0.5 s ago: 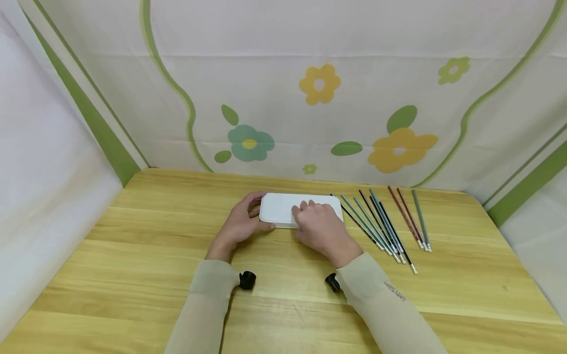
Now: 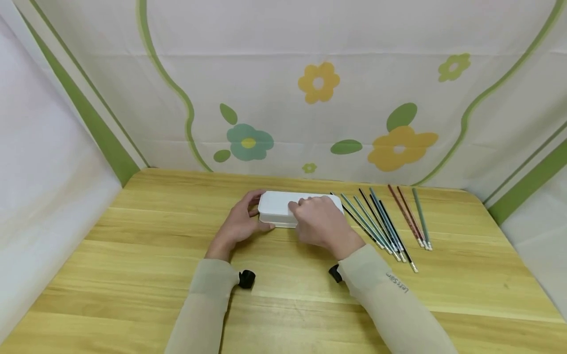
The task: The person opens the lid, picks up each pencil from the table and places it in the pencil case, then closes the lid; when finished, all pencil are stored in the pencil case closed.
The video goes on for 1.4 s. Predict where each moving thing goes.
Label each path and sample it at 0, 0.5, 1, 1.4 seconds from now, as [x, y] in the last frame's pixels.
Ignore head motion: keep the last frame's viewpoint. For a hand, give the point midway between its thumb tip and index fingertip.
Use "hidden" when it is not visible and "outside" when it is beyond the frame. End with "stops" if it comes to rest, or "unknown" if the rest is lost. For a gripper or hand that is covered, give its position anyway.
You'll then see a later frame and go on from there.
right hand: [300, 217] [307, 208] [324, 199] [333, 184]

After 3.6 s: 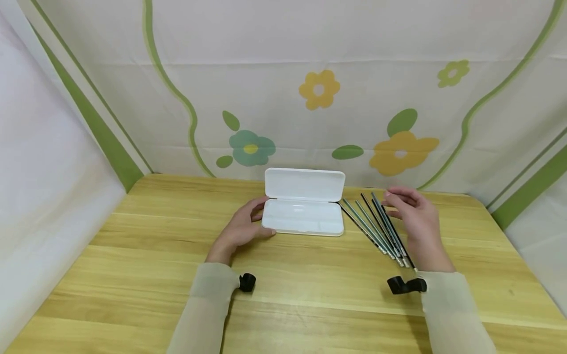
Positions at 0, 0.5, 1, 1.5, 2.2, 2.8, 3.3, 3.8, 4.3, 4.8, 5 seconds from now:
teal pencil: hidden [424, 222] [424, 222] [424, 222] [423, 223] [421, 224] [425, 222] [423, 206] [403, 200] [376, 204] [363, 205]
right hand: [389, 192] [429, 213] [451, 236] [437, 238] [432, 241] [433, 244] [435, 241] [431, 229] [417, 225] [396, 228] [383, 227]

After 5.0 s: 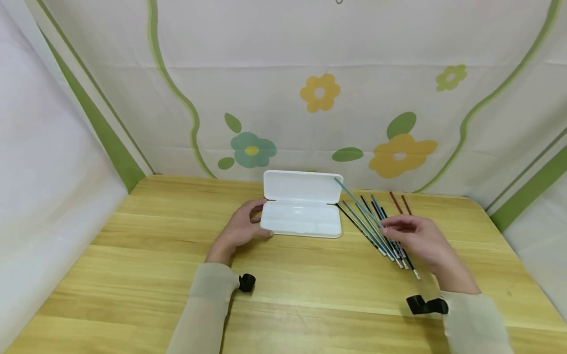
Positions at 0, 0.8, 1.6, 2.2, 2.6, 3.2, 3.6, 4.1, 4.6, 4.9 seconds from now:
teal pencil: [362, 206] [312, 211] [301, 217] stops
red pencil: [407, 206] [407, 206] [407, 206] [407, 206] [407, 206] [407, 206] [407, 206] [407, 206] [407, 206] [432, 223]
right hand: [382, 229] [341, 221] [326, 217] [325, 219] [328, 216] [362, 221] [388, 232] [419, 242] [431, 248] [431, 250]

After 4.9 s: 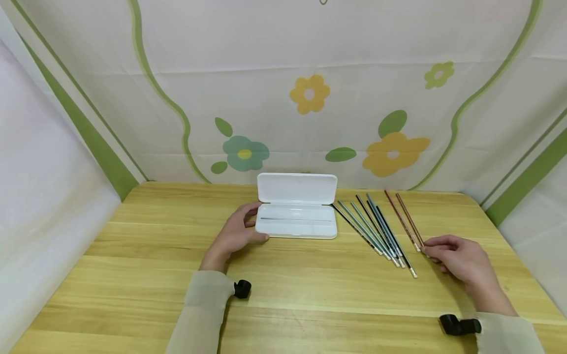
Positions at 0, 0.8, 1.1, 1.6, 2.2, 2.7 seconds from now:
red pencil: [412, 223] [413, 223] [411, 214] [391, 207] [370, 210] [334, 205]
right hand: [426, 248] [431, 246] [430, 242] [415, 238] [398, 232] [367, 220]

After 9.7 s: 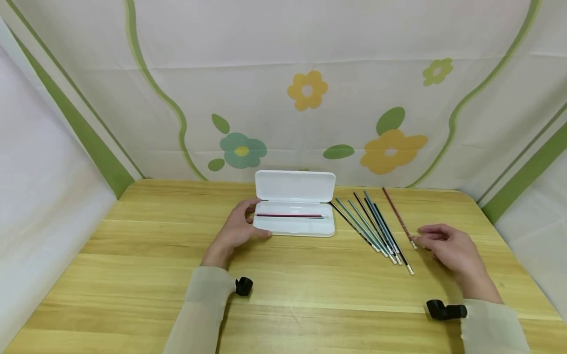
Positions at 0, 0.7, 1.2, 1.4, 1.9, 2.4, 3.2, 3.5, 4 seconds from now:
red pencil: [400, 217] [399, 216] [393, 217] [393, 217] [398, 213] [400, 199] [380, 194] [373, 197] [358, 204]
right hand: [419, 235] [416, 241] [417, 243] [418, 243] [421, 238] [421, 230] [407, 224] [401, 224] [386, 226]

